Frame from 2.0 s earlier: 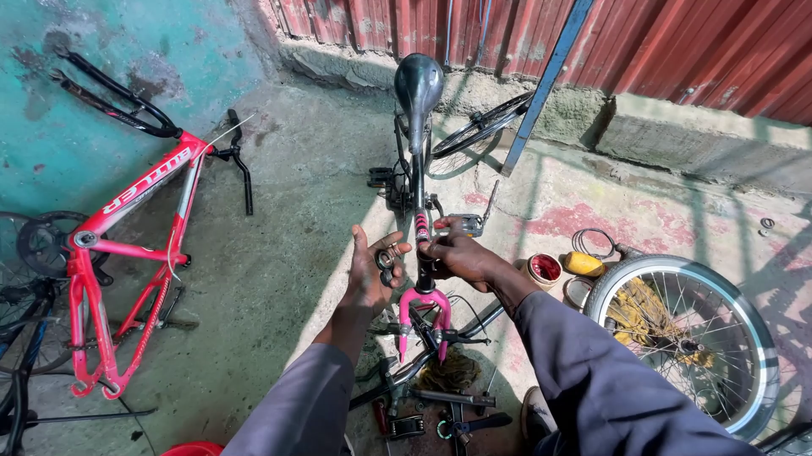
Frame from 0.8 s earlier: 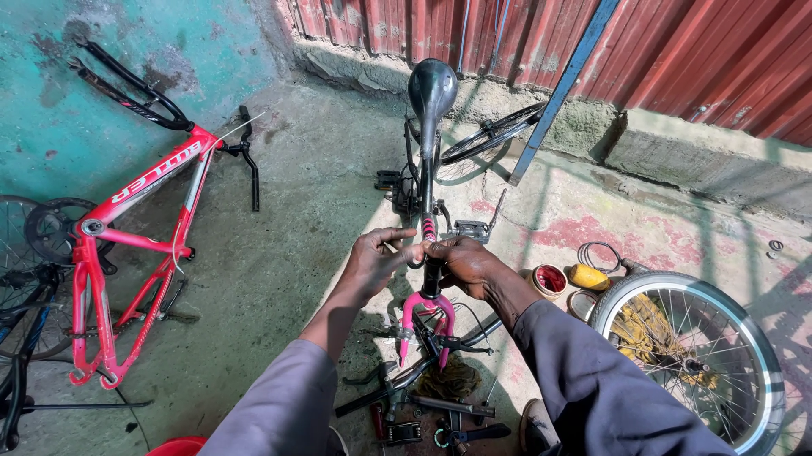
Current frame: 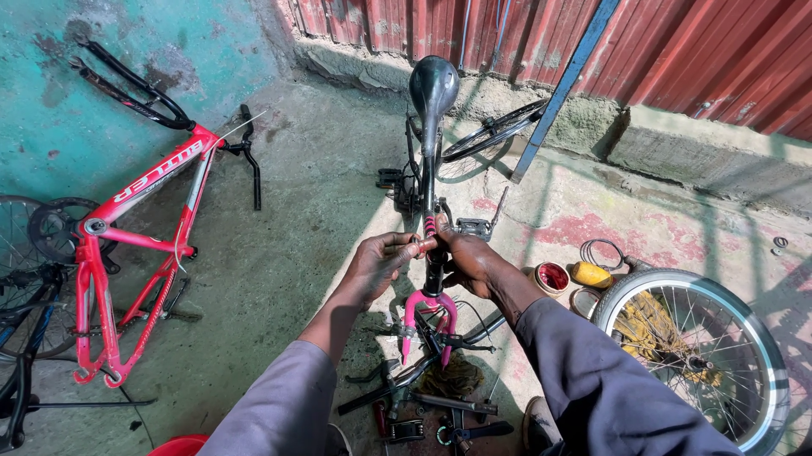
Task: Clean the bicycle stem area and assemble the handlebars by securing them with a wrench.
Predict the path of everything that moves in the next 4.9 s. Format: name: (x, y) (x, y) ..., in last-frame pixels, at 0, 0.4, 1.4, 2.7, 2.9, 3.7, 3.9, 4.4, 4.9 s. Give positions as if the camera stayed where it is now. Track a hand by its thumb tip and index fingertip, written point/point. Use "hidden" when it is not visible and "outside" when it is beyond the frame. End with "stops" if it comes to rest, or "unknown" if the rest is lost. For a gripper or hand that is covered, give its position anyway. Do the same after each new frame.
metal threaded headset ring: hidden hidden (415, 252) (411, 257) (415, 255) (426, 247) (440, 241) (432, 250) (429, 249)
left hand: (419, 248)/(421, 240) (421, 248)/(421, 240) (417, 271)/(420, 243) (409, 242)/(409, 255) (417, 243)/(417, 256) (436, 293)/(429, 285) (438, 291)/(423, 288) (436, 296)/(426, 293) (436, 286)/(422, 286)
right hand: (436, 220)/(427, 248) (434, 217)/(424, 247) (420, 254)/(418, 258) (413, 266)/(415, 251) (410, 255)/(417, 253) (430, 245)/(427, 252) (440, 230)/(435, 232) (439, 243)/(431, 244) (427, 264)/(430, 249)

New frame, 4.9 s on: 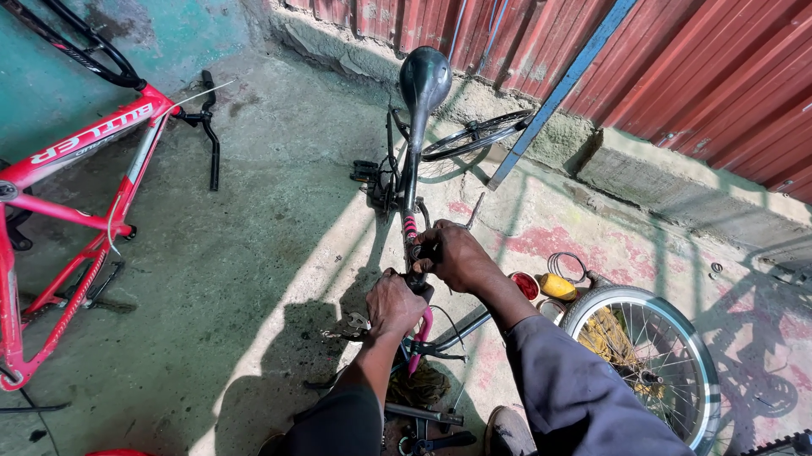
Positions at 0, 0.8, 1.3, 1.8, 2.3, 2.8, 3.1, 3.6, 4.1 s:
metal threaded headset ring: (416, 251) (416, 254) (417, 255) (417, 255) (417, 256) (420, 251) (425, 253) (428, 253) (434, 256)
left hand: (419, 290)/(403, 288) (415, 292)/(405, 289) (419, 283)/(406, 284) (432, 283)/(408, 284) (415, 281)/(408, 288) (430, 283)/(409, 281) (423, 284)/(409, 281) (430, 285)/(417, 292) (434, 284)/(422, 289)
right hand: (414, 267)/(417, 251) (409, 264)/(417, 256) (420, 257)/(418, 255) (426, 236)/(430, 249) (428, 261)/(426, 238) (421, 245)/(423, 249) (428, 239)/(435, 253) (406, 197)/(370, 232) (494, 205)/(440, 191)

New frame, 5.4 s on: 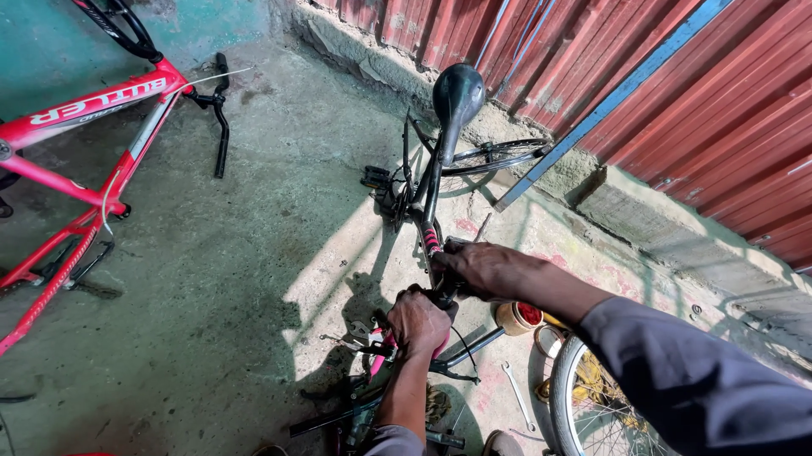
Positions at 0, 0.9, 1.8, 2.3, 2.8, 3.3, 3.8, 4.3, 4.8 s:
left hand: (436, 303)/(427, 305) (450, 300)/(436, 305) (448, 303)/(432, 307) (435, 306)/(429, 307) (445, 307)/(433, 312) (436, 310)/(428, 312) (450, 308)/(435, 309) (457, 303)/(435, 309) (442, 306)/(428, 313)
right hand: (463, 263)/(462, 270) (455, 278)/(471, 281) (471, 273)/(482, 274) (459, 266)/(470, 270) (456, 289)/(473, 285) (472, 284)/(475, 282) (469, 284)/(467, 277) (461, 279)/(470, 289) (453, 290)/(457, 290)

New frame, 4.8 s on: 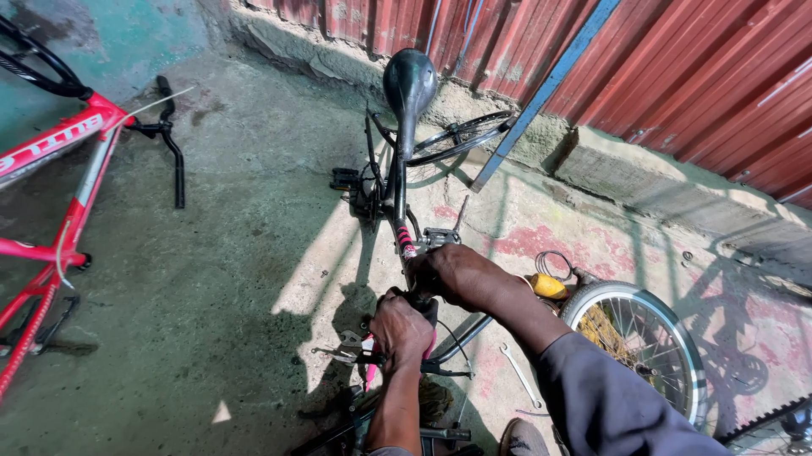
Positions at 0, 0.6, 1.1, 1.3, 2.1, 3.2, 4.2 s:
black bicycle frame with saddle: (400, 199) (374, 205) (376, 204) (382, 204) stops
pink bicycle fork: (416, 339) (385, 338) (393, 348) stops
left hand: (415, 300)/(403, 308) (374, 306)/(373, 318) (391, 313)/(385, 318) (403, 311)/(394, 318) (388, 304)/(386, 312) (399, 307)/(383, 315) (395, 310)/(377, 312)
right hand: (417, 285)/(422, 284) (370, 290)/(372, 285) (402, 287)/(409, 277) (401, 300)/(383, 285) (399, 295)/(391, 284) (403, 279)/(416, 290) (398, 270)/(400, 279)

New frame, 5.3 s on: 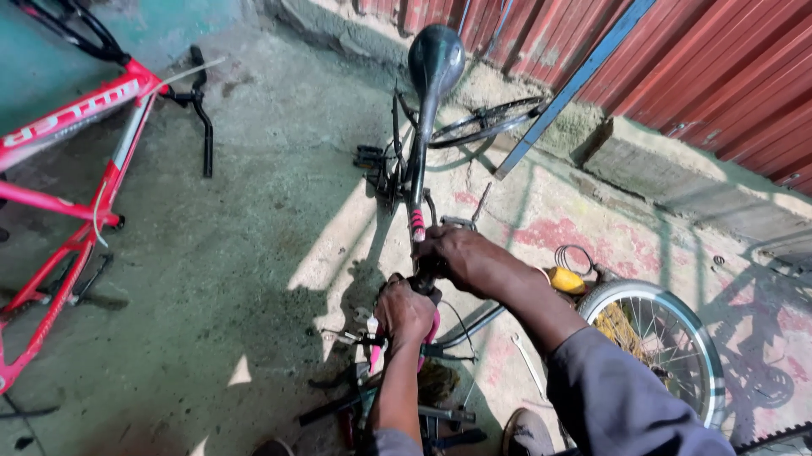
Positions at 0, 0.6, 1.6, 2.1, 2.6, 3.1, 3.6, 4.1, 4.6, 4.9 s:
left hand: (414, 280)/(410, 286) (417, 282)/(414, 288) (419, 295)/(409, 287) (433, 283)/(409, 287) (415, 276)/(412, 284) (416, 275)/(413, 285) (421, 276)/(412, 287) (418, 275)/(413, 287) (425, 284)/(412, 288) (423, 282)/(410, 285)
right hand: (423, 263)/(426, 256) (433, 250)/(438, 246) (422, 253)/(416, 257) (429, 257)/(423, 255) (427, 247)/(428, 251) (425, 245)/(431, 249) (424, 258)/(426, 252) (436, 254)/(444, 258) (426, 255)/(433, 257) (421, 249)/(421, 251)

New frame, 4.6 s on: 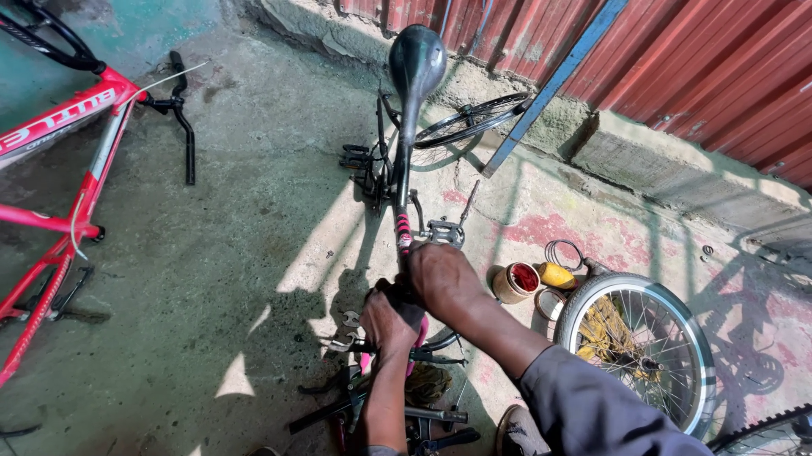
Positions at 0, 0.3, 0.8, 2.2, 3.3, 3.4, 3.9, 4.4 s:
metal threaded headset ring: hidden hidden hidden (416, 265) (421, 270) (426, 269) (428, 268) (434, 269)
left hand: (414, 295)/(401, 300) (413, 293)/(400, 297) (419, 296)/(400, 297) (386, 327)/(380, 324) (414, 318)/(397, 311) (395, 316)/(386, 311) (426, 317)/(404, 308) (424, 318)/(407, 317)
right hand: (414, 266)/(422, 268) (408, 261)/(409, 263) (414, 255)/(407, 237) (394, 249)/(393, 257) (394, 266)/(396, 274) (397, 252)/(397, 259) (401, 275)/(399, 274) (406, 281)/(401, 281)

